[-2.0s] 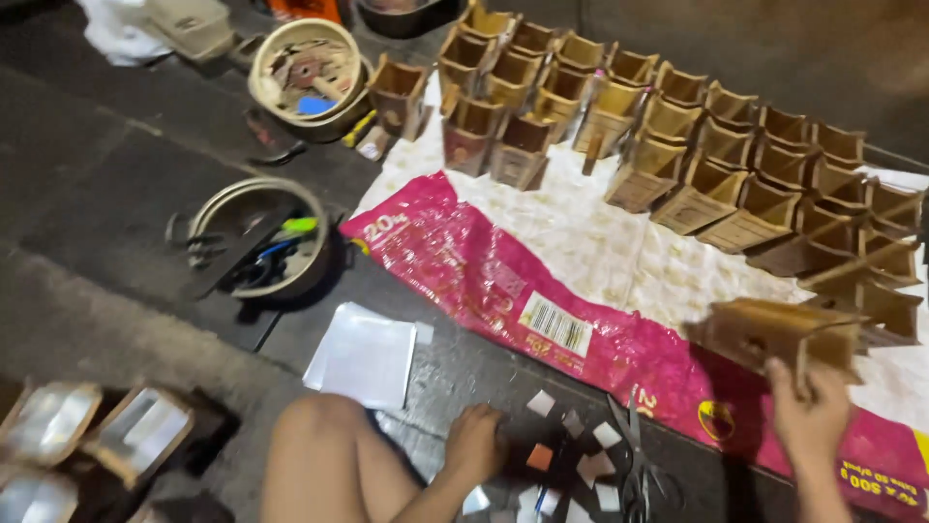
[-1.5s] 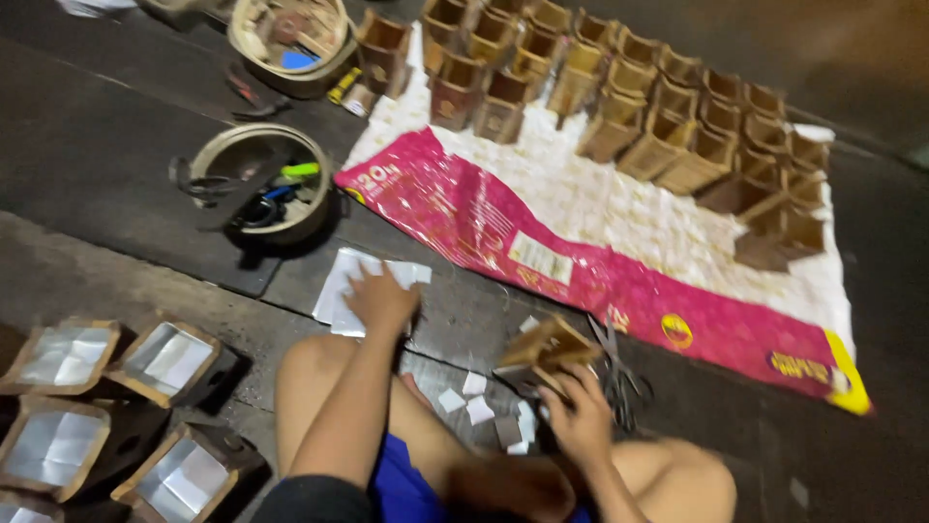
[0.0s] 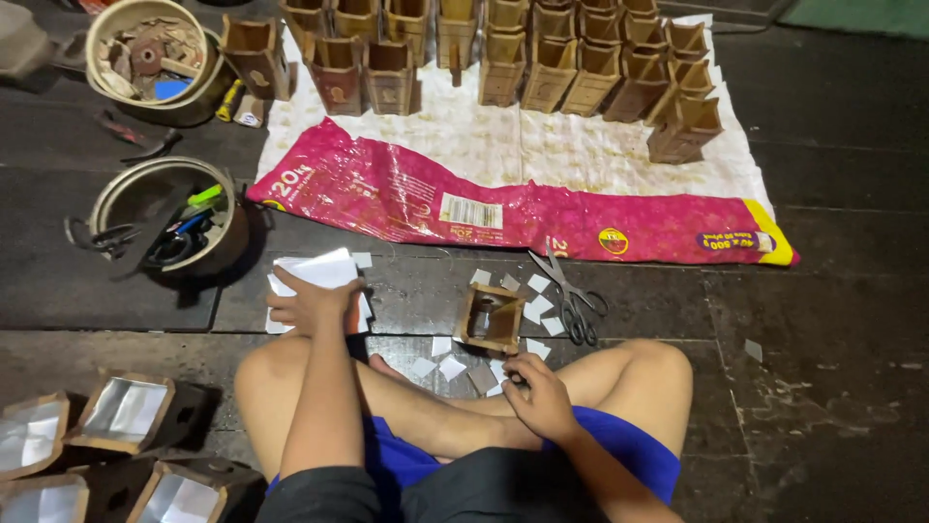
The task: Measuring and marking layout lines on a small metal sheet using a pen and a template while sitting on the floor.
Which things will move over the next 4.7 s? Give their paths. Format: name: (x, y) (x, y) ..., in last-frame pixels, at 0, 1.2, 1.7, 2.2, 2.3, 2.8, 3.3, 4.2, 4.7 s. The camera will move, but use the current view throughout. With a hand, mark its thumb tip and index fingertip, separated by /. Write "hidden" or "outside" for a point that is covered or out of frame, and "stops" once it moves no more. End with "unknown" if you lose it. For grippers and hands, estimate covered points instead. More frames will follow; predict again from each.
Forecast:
wooden box holder: (491, 318) (491, 318) (491, 318) (491, 318) (491, 318) (491, 318) (499, 287) (476, 298) (506, 285)
square metal sheet with layout lines: (319, 279) (333, 292) (320, 270) (486, 351) (491, 351) (493, 337) (623, 304) (580, 320) (583, 315)
blue pen: hidden hidden (531, 290) (554, 307) (544, 311) (540, 289) (690, 310) (650, 311) (651, 309)
left hand: (361, 282)/(274, 269) (306, 283)/(289, 283) (273, 269)/(266, 273) (464, 318)/(452, 304) (471, 319)/(461, 309) (470, 304)/(461, 298) (494, 299)/(468, 285) (456, 328)/(424, 296) (491, 310)/(466, 312)
right hand: (506, 382)/(504, 369) (513, 333)/(517, 322) (535, 307)/(538, 307) (541, 313)/(533, 310) (526, 317)/(521, 318) (518, 293)/(516, 300) (661, 296)/(654, 297) (625, 306)/(622, 307) (624, 304)/(621, 303)

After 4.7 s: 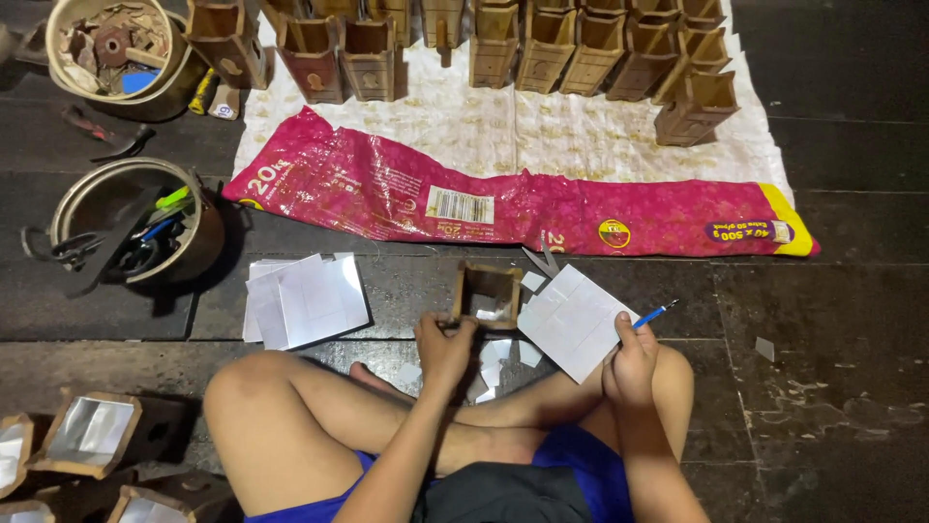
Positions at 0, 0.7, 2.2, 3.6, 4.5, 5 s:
wooden box holder: (488, 295) (483, 298) (470, 281) stops
square metal sheet with layout lines: (576, 321) (589, 320) (485, 336) (480, 331) (481, 344) (482, 344)
blue pen: (649, 317) (659, 316) (525, 288) (509, 273) (541, 298) (546, 301)
left hand: (474, 319)/(450, 321) (483, 320)/(469, 283) (451, 313)/(441, 295) (452, 302)/(440, 288) (435, 306)/(438, 300) (441, 303)/(442, 299)
right hand: (620, 310)/(616, 309) (635, 314)/(625, 315) (505, 285)/(506, 281) (489, 279)/(487, 274) (515, 294)/(515, 295) (516, 300)/(517, 296)

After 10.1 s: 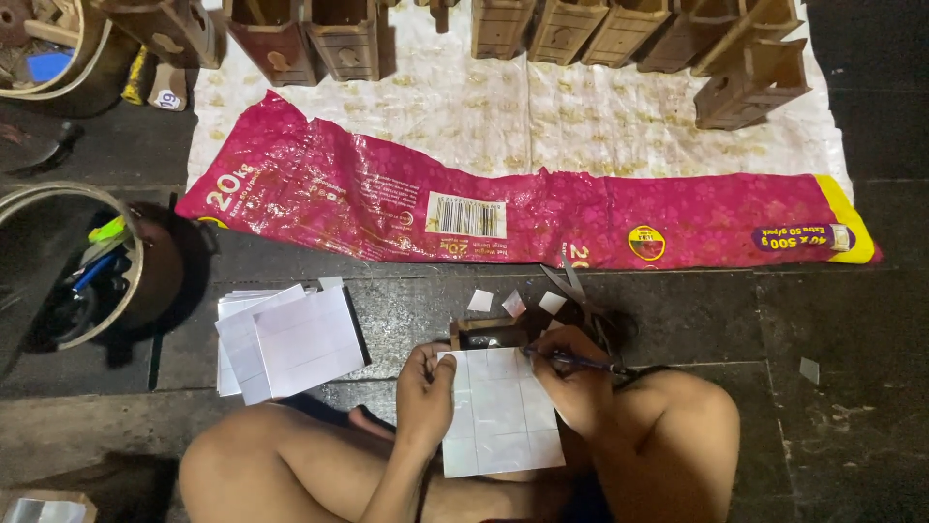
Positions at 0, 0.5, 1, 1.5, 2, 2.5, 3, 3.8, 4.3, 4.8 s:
blue pen: (578, 362) (577, 361) (577, 362) (579, 360) (579, 359) (578, 357) (575, 352) (578, 349) (534, 353) (514, 355)
left hand: (445, 358)/(452, 349) (446, 358)/(453, 350) (446, 357)/(452, 352) (448, 356)/(452, 356) (449, 355)/(450, 363) (448, 357)/(442, 374) (449, 356)/(442, 375) (449, 355)/(453, 360) (451, 353)/(453, 351) (453, 352)/(455, 353)
right hand: (535, 355)/(542, 354) (537, 354)/(541, 355) (539, 352)/(540, 357) (540, 353)/(541, 354) (538, 354)/(538, 356) (542, 354)/(539, 357) (543, 353)/(540, 355) (543, 349)/(541, 352) (500, 351)/(502, 355) (477, 354)/(480, 365)

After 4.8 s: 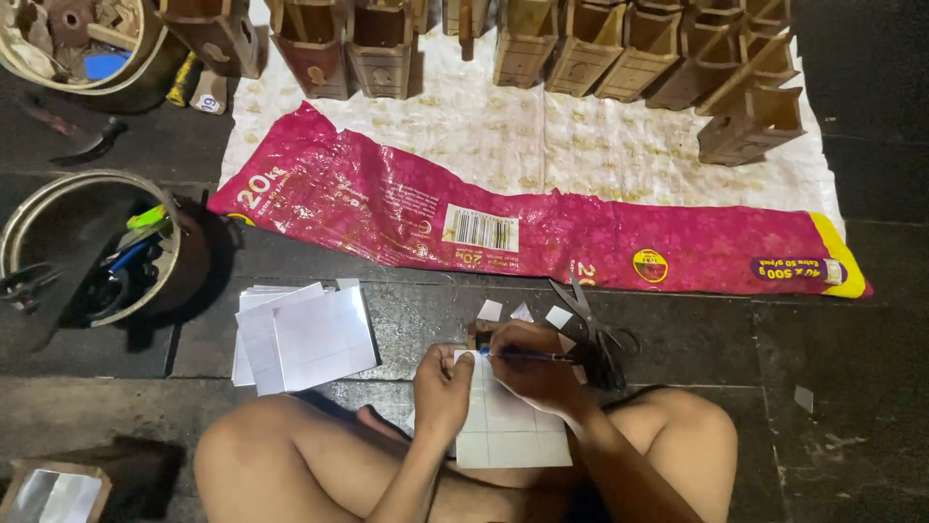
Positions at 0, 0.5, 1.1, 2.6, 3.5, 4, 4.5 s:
square metal sheet with layout lines: (509, 410) (510, 410) (511, 412) (525, 258) (505, 317) stops
blue pen: (527, 356) (526, 355) (526, 354) (621, 306) (593, 357) stops
right hand: (492, 353)/(495, 363) (492, 353)/(494, 363) (495, 351)/(492, 359) (567, 285)/(572, 299) (536, 360)/(540, 349) (534, 362)/(540, 352) (532, 363)/(543, 365)

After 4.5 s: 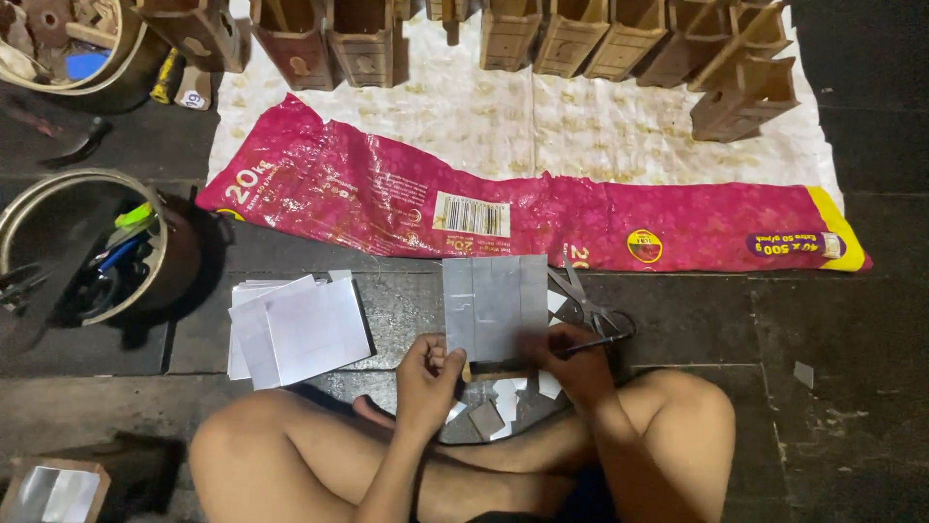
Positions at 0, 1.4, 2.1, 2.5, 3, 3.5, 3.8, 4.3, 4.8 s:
blue pen: (586, 346) (589, 355) (645, 373) (577, 382) (587, 382) stops
right hand: (525, 348)/(535, 348) (533, 347)/(538, 361) (593, 340)/(588, 330) (542, 367)/(550, 364) (541, 363)/(544, 362) (541, 360)/(545, 360) (542, 367)/(545, 364) (542, 369)/(544, 364) (531, 358)/(542, 358)

